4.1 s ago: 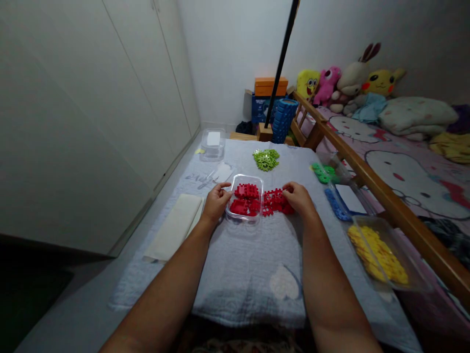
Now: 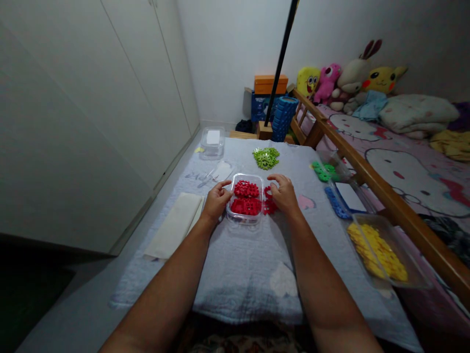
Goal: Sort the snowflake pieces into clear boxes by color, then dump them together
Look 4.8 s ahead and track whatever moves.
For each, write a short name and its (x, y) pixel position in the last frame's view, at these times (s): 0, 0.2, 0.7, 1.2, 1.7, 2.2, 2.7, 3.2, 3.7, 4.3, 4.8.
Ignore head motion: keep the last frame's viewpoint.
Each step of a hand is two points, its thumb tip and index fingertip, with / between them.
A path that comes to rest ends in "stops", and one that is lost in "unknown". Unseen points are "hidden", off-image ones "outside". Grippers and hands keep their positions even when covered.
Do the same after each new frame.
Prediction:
red snowflake piece: (268, 192) (268, 192) (269, 191) (255, 192) (239, 199) hidden hidden hidden hidden hidden hidden
red plastic building piece: hidden hidden hidden hidden hidden (283, 194) (284, 191) (283, 194) (282, 192) (282, 190) (258, 193)
right hand: (271, 185)/(264, 180) (277, 188)/(273, 183) (270, 196)/(271, 196) (254, 198)/(254, 194) (246, 204)/(239, 198) (282, 194)/(282, 191) (283, 195)/(281, 192) (283, 199)/(286, 196) (283, 201)/(283, 199) (283, 196)/(283, 195) (259, 193)/(256, 193)

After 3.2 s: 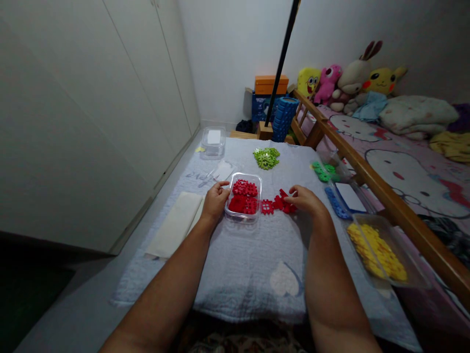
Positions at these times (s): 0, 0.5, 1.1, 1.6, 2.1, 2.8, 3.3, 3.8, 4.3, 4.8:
red plastic building piece: (283, 194) (283, 192) (282, 190) (259, 193) hidden hidden hidden hidden hidden hidden
red plastic building piece: hidden hidden hidden hidden hidden (282, 193) (279, 190) (256, 191) hidden hidden
right hand: (283, 199)/(287, 196) (283, 201)/(283, 199) (283, 196)/(283, 195) (259, 192)/(256, 192) (272, 187)/(267, 185) (283, 198)/(282, 200) (280, 191)/(280, 194) (255, 195)/(251, 191) (286, 189)/(284, 188) (286, 193)/(283, 192)

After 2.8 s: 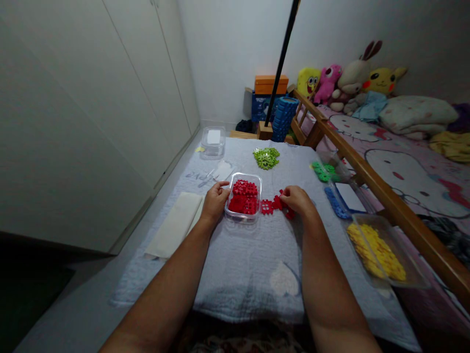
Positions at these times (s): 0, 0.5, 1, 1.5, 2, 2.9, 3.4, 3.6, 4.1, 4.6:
red plastic building piece: (282, 193) (279, 190) (256, 192) hidden hidden hidden hidden hidden hidden hidden
red plastic building piece: hidden hidden (287, 193) (285, 190) (284, 188) (256, 184) hidden hidden hidden hidden
red plastic building piece: hidden hidden hidden (285, 204) (285, 204) (285, 204) (285, 204) (285, 203) (275, 197) (256, 195)
right hand: (282, 198)/(282, 200) (280, 191)/(280, 194) (255, 195)/(251, 191) (286, 189)/(283, 188) (286, 193)/(283, 192) (258, 187)/(255, 187) (287, 191)/(285, 192) (286, 204)/(286, 199) (277, 196)/(274, 191) (256, 197)/(254, 191)

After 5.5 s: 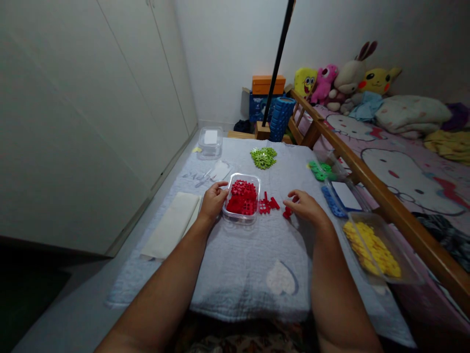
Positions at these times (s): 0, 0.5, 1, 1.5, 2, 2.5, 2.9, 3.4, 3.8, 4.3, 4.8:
red plastic building piece: (293, 200) (288, 197) (258, 190) hidden hidden hidden hidden hidden hidden hidden hidden
red plastic building piece: (287, 214) (287, 214) (287, 214) (287, 214) (287, 214) (287, 214) (287, 214) (287, 214) (286, 211) (261, 193) hidden
right hand: (285, 202)/(286, 199) (283, 201)/(282, 200) (257, 193)/(253, 187) (270, 189)/(268, 183) (266, 197)/(262, 193) (257, 196)/(256, 186) (250, 198)/(251, 192) (283, 198)/(280, 196) (283, 217)/(282, 211) (261, 194)/(256, 190) (264, 190)/(260, 185)

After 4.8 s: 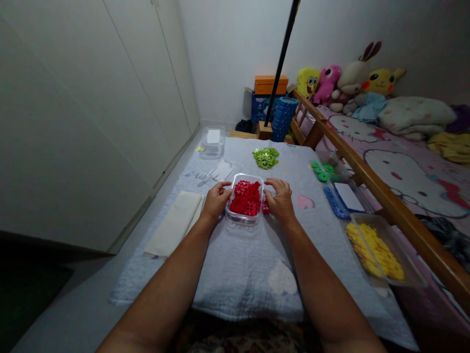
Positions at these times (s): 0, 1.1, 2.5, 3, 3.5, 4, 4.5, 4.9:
red plastic building piece: hidden (277, 203) (279, 199) (279, 199) (269, 187) (244, 179) hidden hidden
right hand: (266, 190)/(262, 185) (277, 205)/(275, 204) (278, 198)/(277, 199) (278, 201)/(275, 198) (267, 188)/(265, 185) (246, 179)/(240, 179) (267, 180)/(262, 177) (267, 198)/(271, 201)

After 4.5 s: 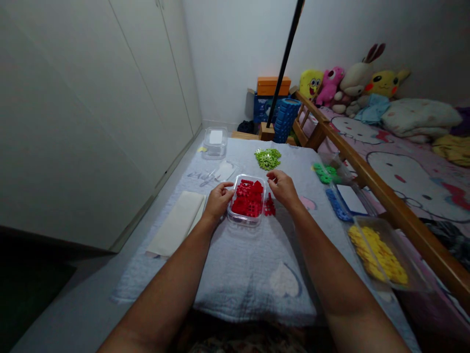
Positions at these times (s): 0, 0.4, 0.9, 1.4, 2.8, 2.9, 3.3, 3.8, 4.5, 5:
red plastic stick piece: (269, 197) (272, 197) (271, 196) (270, 183) hidden hidden hidden hidden hidden hidden
red snowflake piece: (269, 208) (269, 208) (269, 208) (269, 208) (270, 209) (271, 207) (272, 193) (256, 203) hidden hidden
left hand: (236, 191)/(235, 186) (236, 191)/(234, 186) (235, 190)/(233, 185) (236, 191)/(234, 185) (236, 191)/(234, 186) (236, 191)/(234, 186) (239, 192)/(236, 187) (240, 193)/(238, 187) (236, 192)/(235, 187) (225, 194)/(226, 185)
right hand: (269, 181)/(264, 178) (269, 199)/(273, 202) (273, 198)/(270, 193) (273, 188)/(271, 188) (268, 215)/(268, 206) (270, 213)/(272, 206) (270, 201)/(271, 189) (255, 211)/(257, 201) (261, 206)/(258, 205) (276, 197)/(273, 199)

